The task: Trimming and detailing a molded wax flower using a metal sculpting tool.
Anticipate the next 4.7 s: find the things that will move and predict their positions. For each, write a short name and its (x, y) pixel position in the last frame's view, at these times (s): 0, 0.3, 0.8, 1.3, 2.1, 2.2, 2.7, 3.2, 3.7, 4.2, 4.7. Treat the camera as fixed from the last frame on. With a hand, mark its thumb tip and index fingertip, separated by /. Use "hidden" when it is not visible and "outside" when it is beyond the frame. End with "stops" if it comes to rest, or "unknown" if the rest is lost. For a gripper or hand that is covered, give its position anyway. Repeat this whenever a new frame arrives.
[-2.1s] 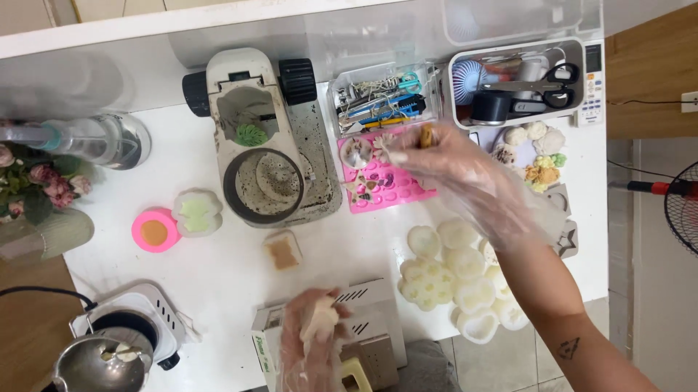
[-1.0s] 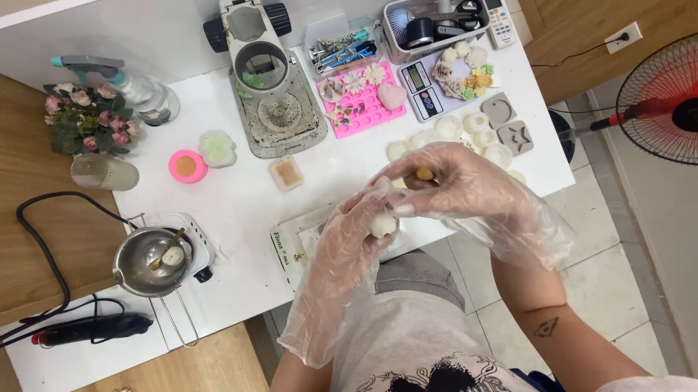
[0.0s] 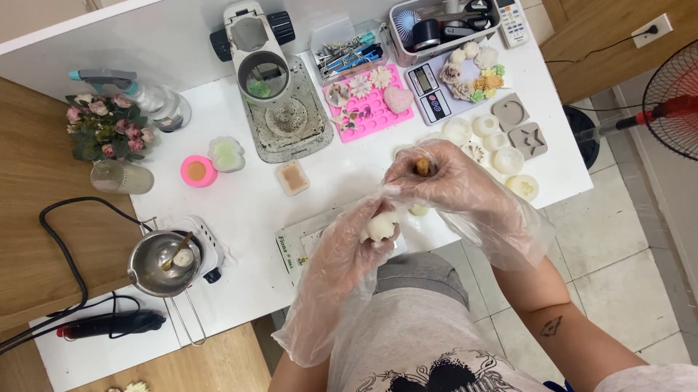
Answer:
white molded wax flower: (382, 226) (384, 230) (378, 218) (386, 220) (394, 228) (392, 227) (387, 223) (353, 194) (356, 188) (359, 204) (360, 208)
wooden-handled metal sculpting tool: (422, 167) (428, 166) (445, 158) (453, 201) (450, 207) (449, 209) (445, 209) (451, 173) (442, 164) (449, 160) (461, 164)
left hand: (365, 202)/(386, 204) (370, 204)/(388, 205) (391, 219)/(396, 197) (410, 226)/(379, 168) (370, 200)/(349, 167) (397, 201)/(370, 159) (408, 213)/(378, 168) (324, 174)/(373, 161) (325, 173)/(369, 154) (371, 196)/(382, 185) (384, 205)/(390, 200)
right hand: (389, 195)/(387, 191) (394, 190)/(396, 189) (401, 183)/(406, 178) (401, 216)/(409, 198) (404, 217)/(408, 199) (403, 215)/(407, 200) (399, 211)/(405, 199) (410, 171)/(426, 172) (410, 167)/(423, 171) (411, 172)/(421, 165) (424, 176)/(418, 167)

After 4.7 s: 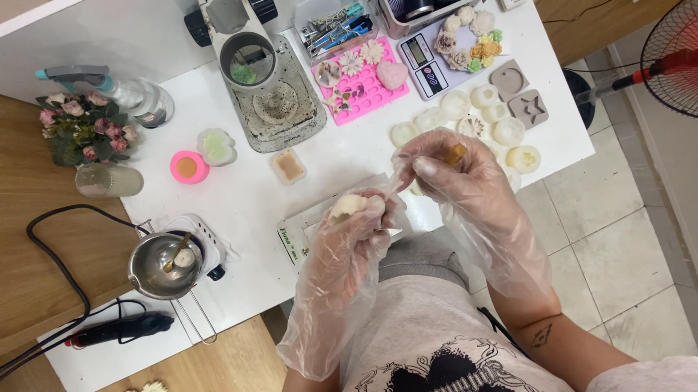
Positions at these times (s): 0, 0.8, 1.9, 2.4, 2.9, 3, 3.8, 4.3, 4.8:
white molded wax flower: (349, 210) (363, 214) (344, 196) (341, 197) (343, 195) (344, 195) (336, 194) stops
wooden-handled metal sculpting tool: (454, 156) (453, 166) (416, 204) (416, 208) (415, 210) (414, 210) (404, 206) (401, 211) (397, 212)
left hand: (374, 205)/(381, 199) (350, 194)/(380, 188) (308, 191)/(343, 156) (313, 197)/(338, 166) (317, 202)/(334, 167) (318, 201)/(334, 167) (317, 200)/(328, 168) (316, 202)/(328, 168) (320, 197)/(333, 169)
right hand: (415, 172)/(408, 162) (403, 182)/(409, 174) (363, 198)/(376, 196) (366, 202)/(376, 200) (369, 201)/(379, 197) (369, 201)/(381, 198) (358, 201)/(370, 194) (359, 196)/(370, 193) (356, 195)/(369, 193)

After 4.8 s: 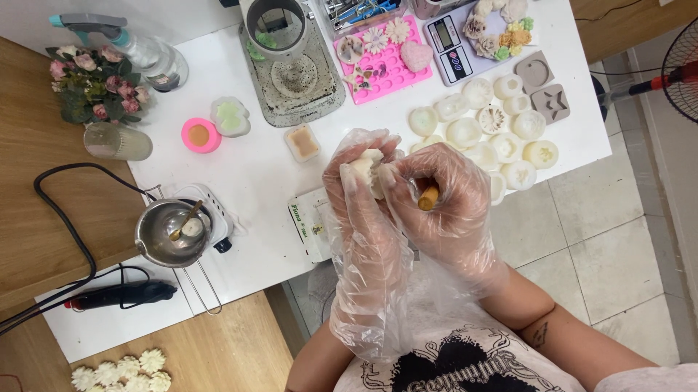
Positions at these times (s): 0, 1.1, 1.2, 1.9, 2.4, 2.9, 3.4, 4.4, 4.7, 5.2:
white molded wax flower: (366, 172) (390, 170) (389, 174) (375, 190) (365, 224) (360, 210) (366, 218) stops
wooden-handled metal sculpting tool: (429, 196) (452, 187) (457, 185) (470, 173) (472, 157) (471, 153) (462, 156) (419, 168) (424, 166) (427, 161)
left hand: (352, 173)/(365, 147) (375, 174)/(372, 148) (350, 176)/(370, 148) (361, 182)/(356, 157) (389, 239)/(375, 204) (354, 230)/(376, 207) (382, 218)/(343, 176) (381, 163)/(380, 166) (373, 158)/(380, 168) (371, 158)/(379, 170)
right hand: (387, 175)/(401, 175) (408, 182)/(409, 185) (411, 177)/(413, 180) (430, 171)/(436, 179) (440, 151)/(444, 156) (441, 146)/(445, 151) (431, 154)/(437, 159) (392, 164)/(394, 161) (392, 164)/(393, 160) (393, 155)/(397, 158)

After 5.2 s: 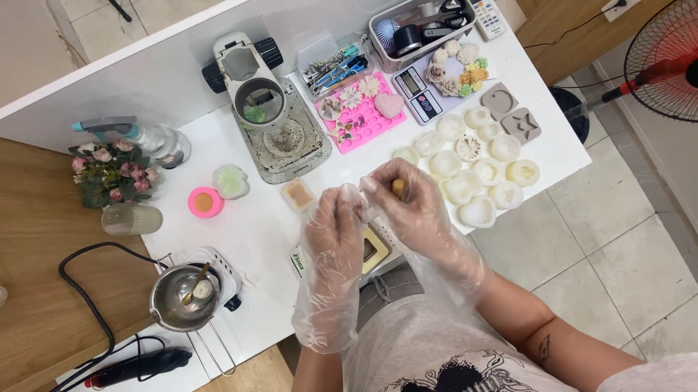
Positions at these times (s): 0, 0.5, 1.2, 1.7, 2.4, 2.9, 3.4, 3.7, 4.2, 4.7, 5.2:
wooden-handled metal sculpting tool: (398, 187) (408, 181) (436, 214) (425, 239) (430, 241) (447, 254) (439, 247) (435, 251) (421, 253) (430, 211) (427, 218)
left hand: (347, 192)/(356, 201) (341, 187)/(353, 188) (319, 186)/(331, 205) (369, 195)/(374, 204) (382, 209)/(393, 230) (365, 212)/(370, 213) (387, 218)/(382, 230) (386, 221)/(382, 236) (363, 227)/(367, 236) (394, 228)/(374, 202) (393, 224)/(375, 204)
right hand: (367, 187)/(372, 188) (381, 179)/(384, 183) (401, 192)/(409, 190) (402, 225)/(391, 208) (410, 250)/(399, 230) (414, 244)/(416, 230) (398, 239)/(403, 228) (401, 243)/(400, 229) (399, 243)/(397, 229) (388, 205)/(395, 210) (387, 214)/(398, 221)

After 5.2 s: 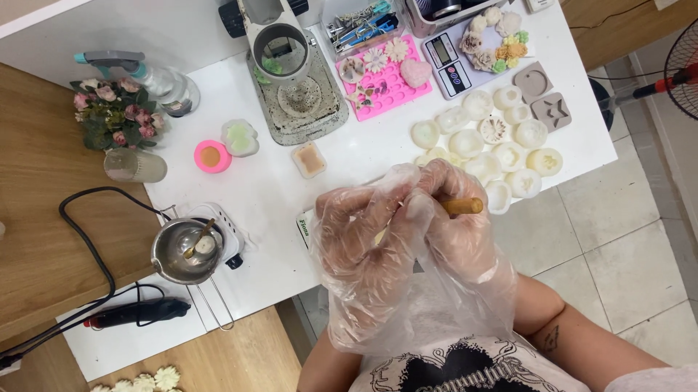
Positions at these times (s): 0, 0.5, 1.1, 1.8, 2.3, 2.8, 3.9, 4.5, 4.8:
white molded wax flower: hidden hidden hidden hidden hidden hidden (332, 211) (386, 220) (397, 214)
wooden-handled metal sculpting tool: (456, 206) (457, 202) (453, 219) (433, 207) (440, 197) (426, 188) (383, 188) (482, 273) (492, 273)
left hand: (422, 208)/(408, 184) (419, 206)/(403, 190) (384, 204)/(374, 197) (342, 184)/(351, 177) (382, 196)/(380, 179) (392, 218)/(383, 215) (349, 219)/(316, 200) (401, 230)/(354, 187) (411, 227)/(367, 183)
right hand: (413, 197)/(423, 205) (425, 200)/(419, 202) (422, 190)/(440, 189) (392, 179)/(403, 186) (400, 188)/(402, 191) (409, 197)/(394, 195) (361, 202)/(368, 203) (431, 248)/(431, 233) (454, 256)/(439, 220)

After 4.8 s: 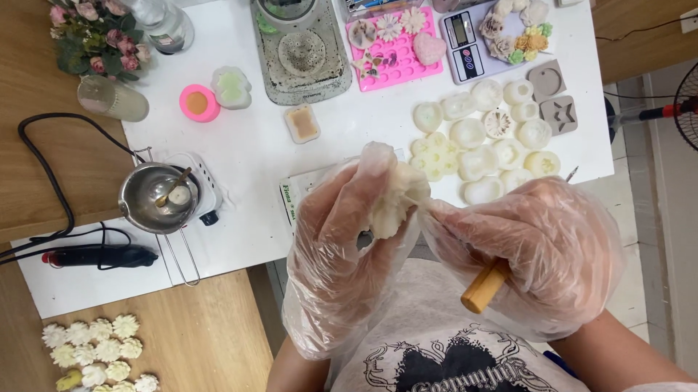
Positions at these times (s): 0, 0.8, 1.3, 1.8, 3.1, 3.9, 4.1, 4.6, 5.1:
white molded wax flower: (399, 198) (404, 197) (408, 191) (405, 195) (406, 205) (410, 204) (411, 204) stops
wooden-handled metal sculpting tool: (494, 275) (495, 270) (496, 269) (496, 265) (525, 311) (535, 312) (551, 317) (541, 310) (539, 305)
left hand: (414, 214)/(376, 156) (407, 213)/(391, 160) (399, 207)/(402, 168) (408, 214)/(392, 165) (444, 221)/(389, 175) (444, 218)/(394, 172) (444, 215)/(393, 171) (443, 216)/(398, 174) (438, 217)/(400, 177)
right hand: (454, 252)/(445, 210) (439, 241)/(449, 211) (432, 234)/(450, 210) (423, 226)/(448, 205) (480, 317)/(498, 280) (507, 324)/(500, 274) (507, 325)/(511, 281) (491, 313)/(502, 274) (527, 322)/(500, 269)

